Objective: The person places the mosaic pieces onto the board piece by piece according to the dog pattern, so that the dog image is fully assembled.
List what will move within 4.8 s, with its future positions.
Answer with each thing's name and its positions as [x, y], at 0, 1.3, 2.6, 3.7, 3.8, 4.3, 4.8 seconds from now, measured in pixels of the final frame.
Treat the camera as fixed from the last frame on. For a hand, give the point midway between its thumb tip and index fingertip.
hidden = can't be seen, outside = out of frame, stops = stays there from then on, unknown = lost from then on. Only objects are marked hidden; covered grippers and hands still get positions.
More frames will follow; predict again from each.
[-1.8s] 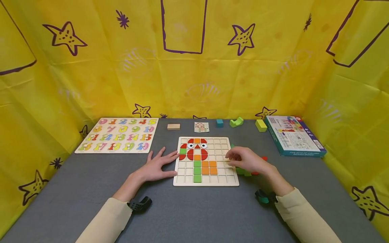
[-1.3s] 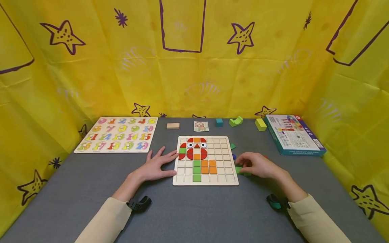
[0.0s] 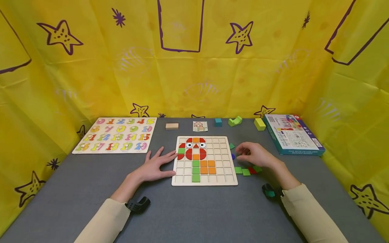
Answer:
teal quarter-circle tile: [232, 146] hidden [226, 157] [218, 163] stops
right hand: [235, 157] [233, 151] [224, 157] [217, 166] [217, 166] [217, 165] [227, 165]

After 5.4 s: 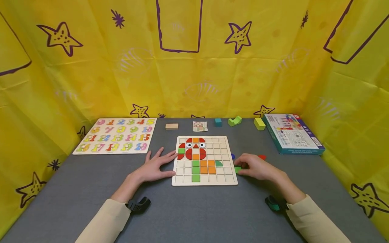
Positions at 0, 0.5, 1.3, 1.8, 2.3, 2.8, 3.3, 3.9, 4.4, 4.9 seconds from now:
green square tile: [238, 169] [238, 169] [231, 167] [220, 169] stops
green square tile: [246, 173] [246, 173] [246, 173] hidden hidden hidden hidden [246, 172] [244, 173] [237, 172]
right hand: [234, 171] [235, 172] [228, 166] [217, 168] [217, 170] [218, 169] [234, 168] [242, 173] [241, 174] [234, 171]

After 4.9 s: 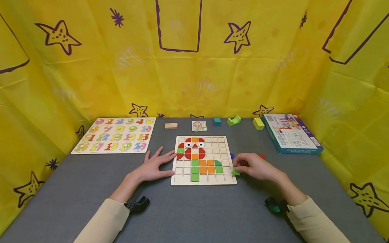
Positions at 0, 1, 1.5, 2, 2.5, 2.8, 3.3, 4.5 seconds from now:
green square tile: [236, 171] [220, 177] stops
red quarter-circle tile: [262, 156] [262, 156] [262, 156] [262, 156] [261, 156] [261, 156] [260, 157] [252, 154]
right hand: [233, 171] [217, 177] [217, 179] [222, 169] [236, 156] [248, 152] [258, 156] [251, 155]

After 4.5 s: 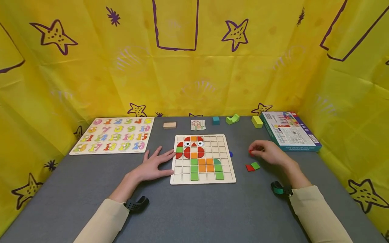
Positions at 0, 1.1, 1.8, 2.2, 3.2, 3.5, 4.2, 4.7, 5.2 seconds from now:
red quarter-circle tile: [251, 153] [208, 143] stops
green square tile: [255, 165] [255, 165] [255, 165] [255, 165] [255, 165] [255, 165] [255, 165] [256, 166] [248, 160]
right hand: [249, 153] [206, 142] [204, 144] [207, 141] [240, 156] [247, 162] [253, 168] [254, 166] [246, 160]

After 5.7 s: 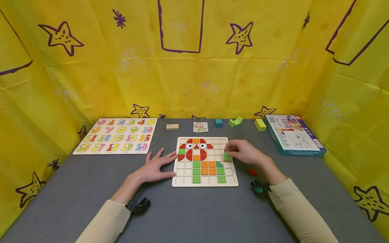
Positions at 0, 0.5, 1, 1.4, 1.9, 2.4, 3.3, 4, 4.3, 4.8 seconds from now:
green square tile: [227, 156] [213, 150] [210, 152] stops
red quarter-circle tile: [253, 172] [253, 172] [253, 172] [253, 172] [253, 172] [253, 172] [251, 170] [249, 170] [248, 172] [241, 169]
right hand: [225, 155] [210, 149] [207, 151] [210, 149] [226, 153] [244, 167] [248, 173] [246, 173] [244, 173] [238, 169]

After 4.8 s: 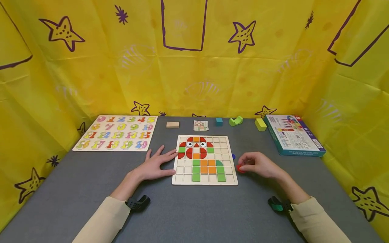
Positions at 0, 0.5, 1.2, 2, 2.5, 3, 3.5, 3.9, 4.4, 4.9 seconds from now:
red quarter-circle tile: [241, 168] [222, 159] [212, 155] stops
right hand: [238, 168] [219, 159] [209, 156] [208, 157] [208, 158] [208, 158] [211, 155] [222, 149] [232, 154] [232, 157]

